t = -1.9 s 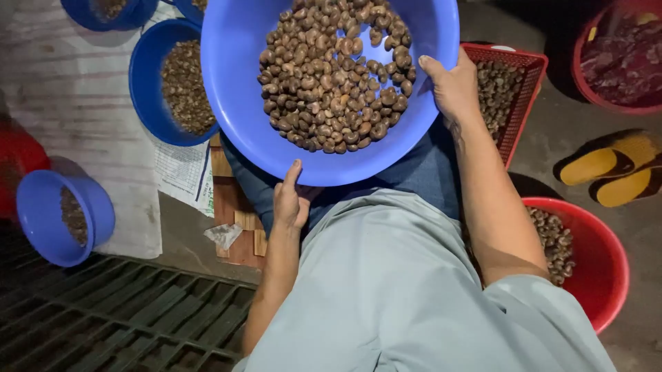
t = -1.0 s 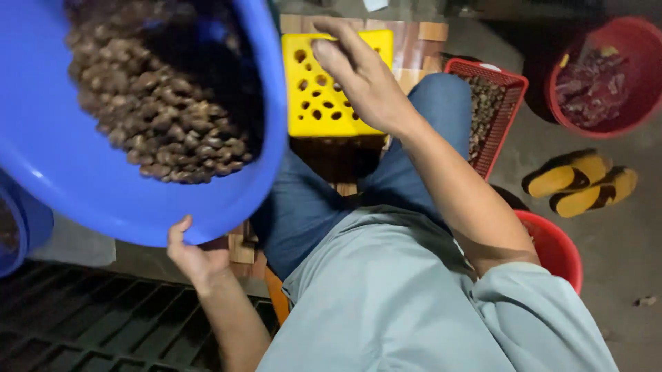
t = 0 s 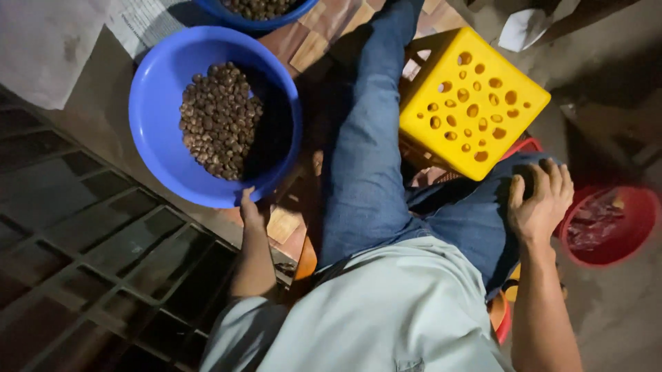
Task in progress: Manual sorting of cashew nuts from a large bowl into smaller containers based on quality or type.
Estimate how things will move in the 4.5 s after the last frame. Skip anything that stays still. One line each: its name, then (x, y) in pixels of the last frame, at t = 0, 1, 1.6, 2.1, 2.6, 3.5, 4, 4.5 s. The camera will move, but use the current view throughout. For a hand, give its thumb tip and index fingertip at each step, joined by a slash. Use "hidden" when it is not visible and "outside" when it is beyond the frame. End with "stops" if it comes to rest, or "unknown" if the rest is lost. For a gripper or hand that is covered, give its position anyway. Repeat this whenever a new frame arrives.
light purple-blue basin of cashews: (215, 117) (228, 120) stops
large dark blue basin of cashews: (257, 8) (257, 8) outside outside (439, 47) (489, 110) (467, 110) (467, 110)
left hand: (250, 188)/(260, 185) (280, 16)/(301, 30) (287, 30)/(290, 32) (303, 93)/(302, 85) (356, 124)/(330, 106) (373, 131)/(363, 146) (439, 161)/(442, 156) (444, 163)/(432, 162)
right hand: (518, 178)/(532, 165) (530, 199)/(545, 185) (545, 198)/(561, 184) (551, 200)/(569, 187) (591, 214)/(586, 185) (585, 169)/(629, 158) (363, 270)/(362, 239) (475, 328)/(500, 293)

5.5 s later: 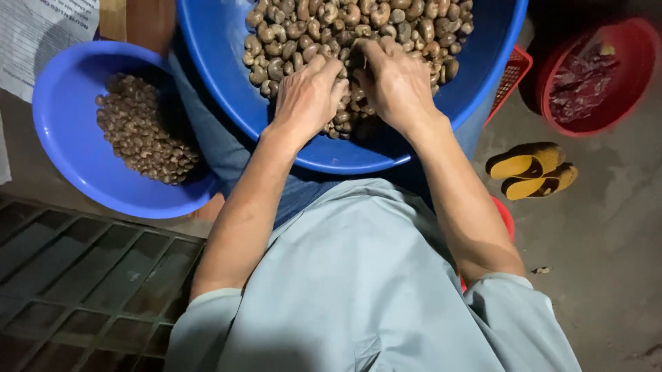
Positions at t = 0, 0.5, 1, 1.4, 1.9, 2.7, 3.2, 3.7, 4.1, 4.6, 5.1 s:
left hand: (340, 82)/(336, 70) (343, 77)/(336, 74) (321, 20)/(340, 22) (346, 48)/(355, 23) outside (338, 25)/(338, 22) (336, 53)/(329, 56) (326, 76)/(333, 63) (318, 60)/(323, 65) (325, 87)/(325, 83) (334, 89)/(324, 91)
right hand: (364, 71)/(366, 44) (377, 49)/(384, 45) (373, 63)/(383, 57) (361, 77)/(365, 67) (363, 65)/(361, 60) (352, 92)/(349, 75) (389, 63)/(392, 48) (368, 58)/(370, 46) (362, 46)/(367, 33) (426, 9)/(398, 11) (356, 78)/(360, 69)

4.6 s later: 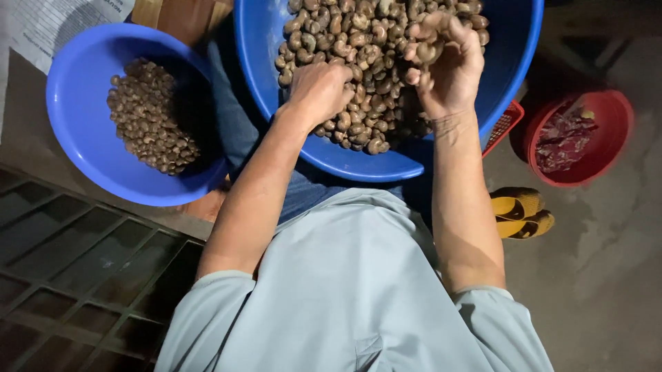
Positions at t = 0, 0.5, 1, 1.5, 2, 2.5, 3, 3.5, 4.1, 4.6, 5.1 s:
handful of cashew nuts: (426, 52) hidden hidden hidden (442, 93) (432, 101) (369, 110) (510, 193) hidden hidden hidden
left hand: (342, 92)/(343, 88) (352, 94)/(341, 95) (359, 62)/(354, 74) (333, 21)/(351, 31) (354, 36)/(356, 28) (381, 33)/(375, 24) (388, 112)/(393, 87) (338, 111)/(339, 100) (318, 90)/(331, 69) (301, 74)/(321, 56) (304, 72)/(304, 76)
right hand: (455, 25)/(429, 25) (375, 85)/(380, 77) (370, 98)/(385, 81) (374, 89)/(384, 80) (462, 63)/(448, 61) (448, 71)/(430, 69) (391, 73)/(366, 82) (530, 182)/(512, 182) (435, 267)/(445, 261) (498, 167)/(504, 155) (329, 131)/(320, 102)

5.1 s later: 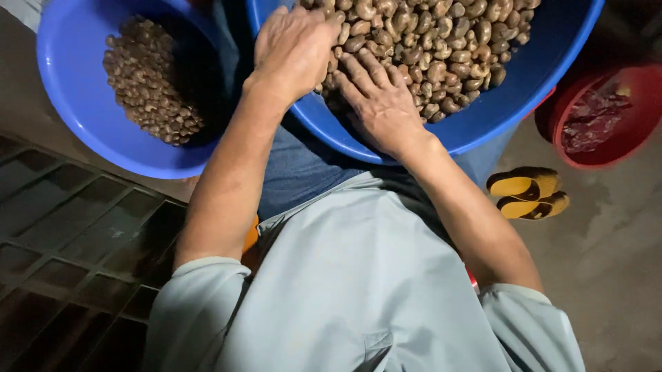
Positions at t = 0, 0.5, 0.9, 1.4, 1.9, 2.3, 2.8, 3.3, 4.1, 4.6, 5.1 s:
handful of cashew nuts: hidden hidden hidden hidden hidden hidden (468, 66) (479, 62) (498, 55) hidden hidden
left hand: (324, 36)/(323, 40) (325, 50)/(322, 42) (325, 54)/(326, 51) (335, 48)/(360, 5) (376, 7)/(379, 12) (361, 26)/(364, 8) outside (414, 59)/(409, 43) (423, 38)/(412, 42) (396, 48)/(393, 60) (406, 8)/(421, 8)
right hand: (348, 106)/(340, 72) (368, 104)/(367, 82) (392, 78)/(393, 56) (419, 29)/(426, 10) (505, 40)/(503, 14) (455, 55)/(460, 57) (482, 50)/(470, 41) (479, 47)/(476, 56) (537, 38)/(500, 17) (441, 73)/(443, 54) (422, 74)/(429, 60)

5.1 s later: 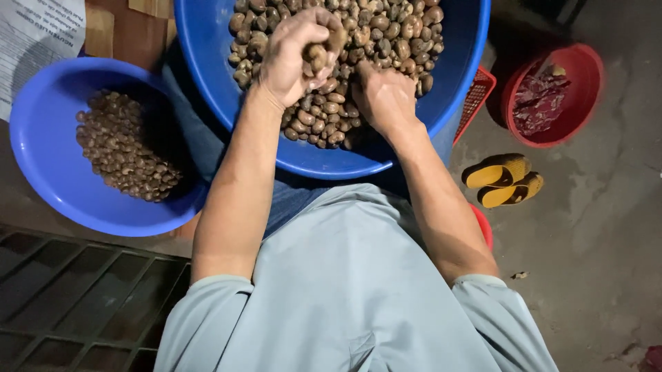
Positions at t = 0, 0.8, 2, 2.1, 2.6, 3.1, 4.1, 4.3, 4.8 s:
handful of cashew nuts: hidden (426, 71) (398, 98) (382, 111) (380, 108) (485, 165) hidden hidden hidden
left hand: (324, 35)/(336, 33) (349, 82)/(348, 71) (334, 18)/(337, 18) (343, 27)/(344, 27) (398, 112)/(399, 78) (372, 110)/(379, 95) (336, 112)/(344, 115) (344, 115)/(349, 117) (330, 112)/(337, 110)
right hand: (363, 85)/(366, 73) (453, 40)/(435, 45) (400, 78)/(388, 89) (393, 84)/(374, 90) (390, 75)/(381, 93) (509, 138)/(480, 144) (469, 199)/(475, 193) (495, 149)/(501, 143) (390, 102)/(392, 95)

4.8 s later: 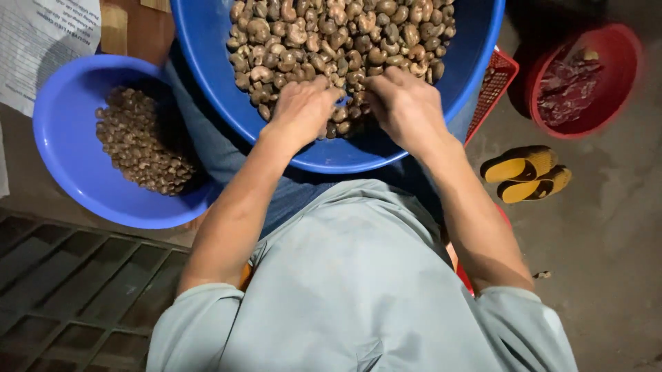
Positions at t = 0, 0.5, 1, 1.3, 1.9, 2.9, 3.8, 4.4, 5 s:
left hand: (318, 105)/(326, 103) (316, 78)/(327, 73) (313, 61)/(326, 69) (331, 73)/(330, 59) (312, 21)/(338, 25) (331, 81)/(329, 92) (312, 19)/(317, 36) (322, 91)/(323, 85) (324, 71)/(325, 71)
right hand: (373, 95)/(375, 87) (360, 86)/(362, 75) (369, 67)/(370, 54) (389, 36)/(392, 61) (357, 94)/(356, 82) (409, 21)/(401, 33) (349, 82)/(342, 70) (359, 45)/(358, 51) (353, 64)/(352, 79)

